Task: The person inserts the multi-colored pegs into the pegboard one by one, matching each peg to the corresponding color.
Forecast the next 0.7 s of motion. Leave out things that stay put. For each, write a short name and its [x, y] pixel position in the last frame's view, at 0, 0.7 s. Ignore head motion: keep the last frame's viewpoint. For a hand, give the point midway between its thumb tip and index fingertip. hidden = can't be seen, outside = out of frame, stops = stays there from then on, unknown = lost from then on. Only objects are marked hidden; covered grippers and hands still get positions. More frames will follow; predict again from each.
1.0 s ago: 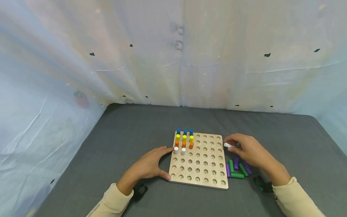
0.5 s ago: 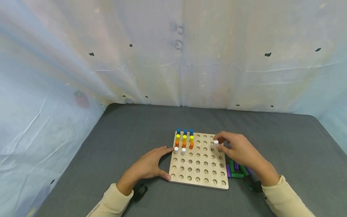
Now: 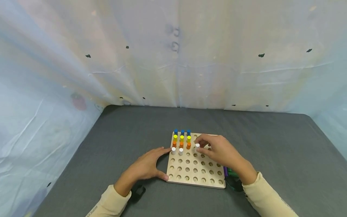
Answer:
white peg: [197, 148] [188, 151]
right hand: [194, 149] [185, 153]

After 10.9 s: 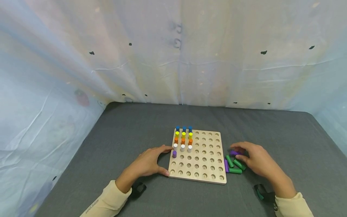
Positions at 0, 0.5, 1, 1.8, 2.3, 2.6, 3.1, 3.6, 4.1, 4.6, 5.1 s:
purple peg: [235, 153] [236, 149] [232, 149] [205, 150] [188, 153] [183, 154] stops
right hand: [232, 153] [232, 150] [228, 150] [202, 151] [184, 154] [180, 157] [179, 156] [184, 158] [221, 164] [225, 162] [224, 162]

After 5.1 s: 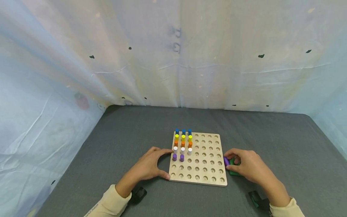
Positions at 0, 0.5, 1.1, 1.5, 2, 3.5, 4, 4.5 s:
purple peg: [227, 162] [227, 160] [226, 159] [227, 156] [228, 156] [226, 150] [212, 151] [195, 155]
right hand: [223, 164] [225, 162] [222, 160] [225, 157] [227, 157] [222, 150] [209, 151] [192, 157]

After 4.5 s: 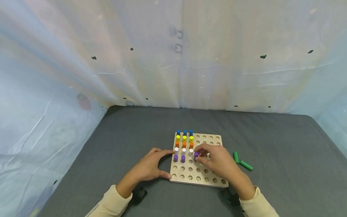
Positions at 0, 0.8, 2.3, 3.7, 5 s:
green peg: [246, 165] [246, 165] [245, 164] [238, 153] [175, 164]
right hand: [193, 158] [189, 161] [240, 166] [233, 154] [171, 166]

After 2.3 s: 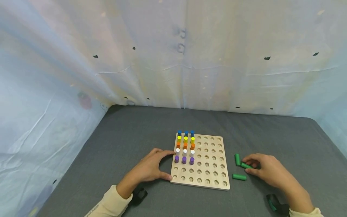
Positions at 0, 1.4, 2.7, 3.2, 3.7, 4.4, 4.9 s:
green peg: [247, 166] [240, 156] [176, 165] stops
green peg: [240, 177] [240, 177] [240, 177] [240, 177] [238, 173] [235, 167] [202, 164]
right hand: [242, 168] [235, 156] [172, 167] [173, 168] [223, 172] [231, 171] [199, 165]

